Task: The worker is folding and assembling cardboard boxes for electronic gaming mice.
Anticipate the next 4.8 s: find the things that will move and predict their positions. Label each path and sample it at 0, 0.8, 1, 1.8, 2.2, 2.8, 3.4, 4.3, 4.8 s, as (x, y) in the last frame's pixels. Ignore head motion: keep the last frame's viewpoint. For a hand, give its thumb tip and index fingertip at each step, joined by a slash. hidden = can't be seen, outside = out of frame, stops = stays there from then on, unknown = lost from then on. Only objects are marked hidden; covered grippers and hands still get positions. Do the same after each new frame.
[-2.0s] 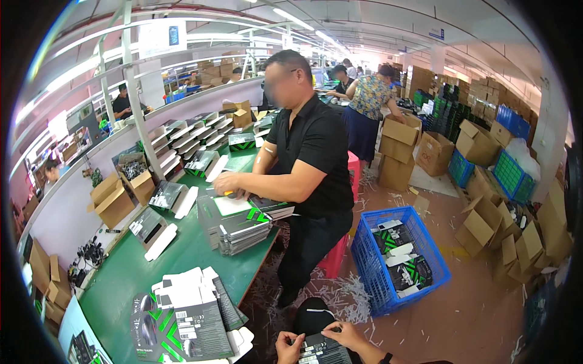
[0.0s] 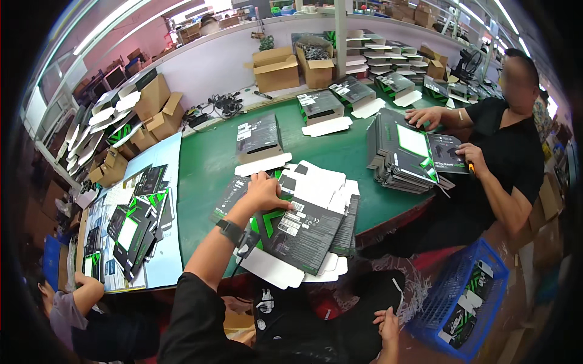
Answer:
black and green mouse box: (282, 227) (261, 215) (284, 244) (337, 336) (330, 336) (335, 339) (340, 341) (339, 348) (326, 283)
left hand: (289, 209)/(275, 187) (265, 188)/(248, 174) (299, 221)/(285, 198) (370, 324)/(392, 309) (367, 320)/(390, 307) (368, 325)/(389, 312) (375, 329)/(391, 317) (375, 341)/(399, 326) (385, 294)/(386, 305)
right hand: (391, 306)/(376, 315) (387, 311)/(374, 319) (393, 314)/(390, 306) (390, 297)/(401, 292) (376, 322)/(397, 318) (386, 309)/(394, 306) (386, 315)/(401, 308) (392, 334)/(414, 332) (422, 293)/(422, 292)

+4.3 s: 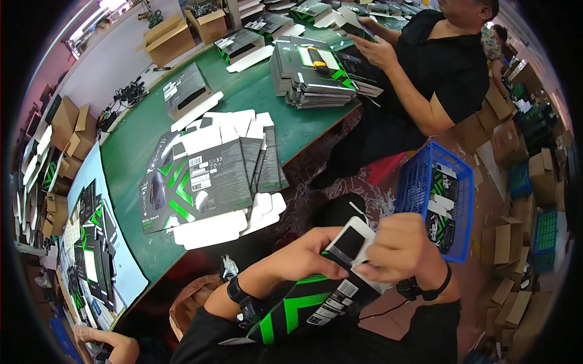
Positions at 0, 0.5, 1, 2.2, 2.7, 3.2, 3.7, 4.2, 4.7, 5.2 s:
black and green mouse box: (310, 296) (272, 230) (293, 235) (286, 237) (272, 230) (268, 231) (268, 229) (272, 233) (284, 253) (286, 259)
left hand: (344, 277)/(364, 253) (338, 221)/(345, 233) (262, 309)/(263, 307) (326, 242)/(331, 253) (322, 236)/(325, 246) (320, 237)/(323, 246) (325, 239)/(328, 248) (321, 243)/(324, 251) (320, 248)/(331, 259) (322, 253)/(332, 260)
right hand: (359, 265)/(383, 257) (377, 209)/(378, 208) (384, 176)/(392, 185) (352, 205)/(378, 202) (366, 194)/(374, 198) (353, 190)/(357, 191) (351, 189)/(355, 190) (349, 194)/(356, 192) (350, 223)/(368, 209) (353, 227)/(367, 217)

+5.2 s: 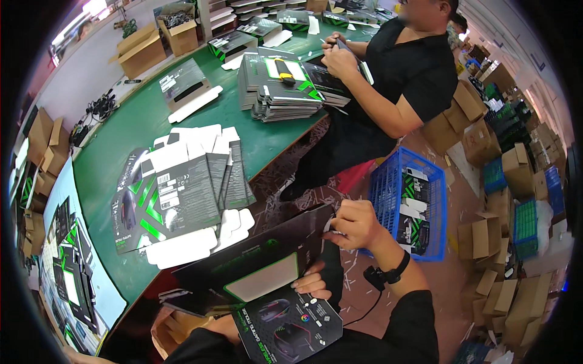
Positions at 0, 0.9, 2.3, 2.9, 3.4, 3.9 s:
black and green mouse box: (260, 273) (331, 250) (323, 259) (306, 254) (309, 255) (311, 249)
left hand: (296, 265)/(306, 272) (286, 212)/(292, 207) (315, 263)/(314, 239) (291, 252)/(293, 243) (291, 248)/(295, 238) (295, 243)/(298, 231)
right hand: (325, 238)/(338, 227) (404, 213)/(412, 213) (327, 240)/(342, 242) (339, 252)/(332, 241) (336, 246)/(330, 244) (333, 247)/(333, 242)

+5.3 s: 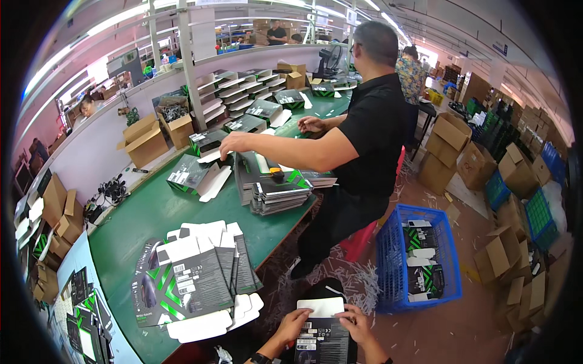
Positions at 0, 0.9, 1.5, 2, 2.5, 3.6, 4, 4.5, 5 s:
black and green mouse box: (322, 337) (328, 340) (327, 347) (331, 349) (329, 350) (169, 169) stops
black and green mouse box: (182, 287) (182, 287) (182, 287) (182, 287) (182, 287) (183, 292) (183, 300) (184, 295) (188, 293)
left hand: (306, 313)/(309, 316) (309, 309)/(309, 308) (310, 313)/(311, 310) (310, 320)/(313, 319) (313, 321)/(313, 321) (193, 285)/(160, 267) (198, 282)/(164, 253) (184, 290)/(155, 265) (188, 280)/(164, 261)
right hand: (339, 321)/(340, 312) (344, 312)/(347, 310) (343, 313)/(343, 313) (352, 311)/(343, 316) (348, 317)/(344, 317) (347, 304)/(341, 312) (336, 302)/(335, 308) (335, 309)/(333, 319) (318, 318)/(319, 314)

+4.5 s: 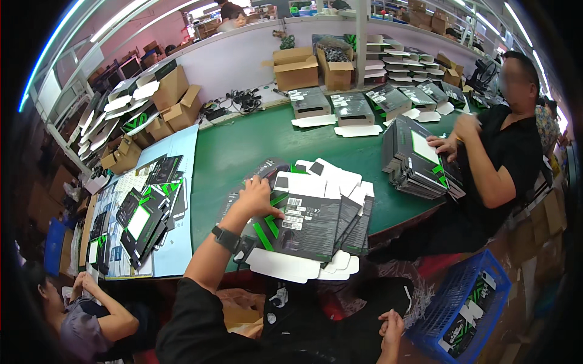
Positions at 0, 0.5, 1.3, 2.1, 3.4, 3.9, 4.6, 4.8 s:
black and green mouse box: (284, 225) (311, 228) (349, 329) (358, 314) (355, 279) (350, 281) (357, 276) (359, 274)
left hand: (282, 219)/(265, 184) (304, 214)/(290, 185) (356, 318)/(395, 290) (344, 251)/(368, 247) (368, 300)/(366, 304) (368, 301)/(364, 306) (366, 292)/(363, 300) (365, 297)/(361, 303)
right hand: (393, 310)/(384, 317) (389, 309)/(392, 306) (389, 291)/(401, 289) (431, 305)/(449, 301) (419, 249)/(436, 250) (409, 260)/(426, 265) (427, 247)/(439, 248) (418, 243)/(430, 243)

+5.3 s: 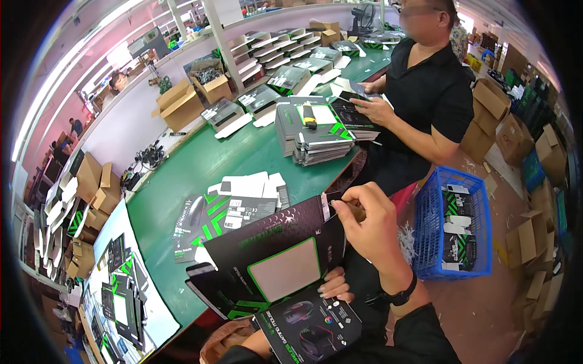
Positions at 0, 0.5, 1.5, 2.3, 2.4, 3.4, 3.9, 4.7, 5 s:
black and green mouse box: (278, 264) (280, 265) (275, 262) (278, 264) (282, 261) (329, 275) (337, 269) (353, 277) (352, 282)
left hand: (325, 274)/(325, 280) (326, 274)/(322, 277) (327, 272)/(327, 276) (327, 273)/(322, 274) (325, 272)/(319, 275) (314, 256)/(300, 260) (329, 284)/(308, 254) (336, 284)/(338, 278) (334, 285)/(337, 278)
right hand: (340, 203)/(351, 201) (346, 219)/(361, 218) (348, 215)/(357, 212) (337, 230)/(354, 220) (335, 233)/(349, 223) (367, 245)/(367, 229) (345, 264)/(365, 259) (378, 274)/(372, 272) (373, 277)/(369, 272)

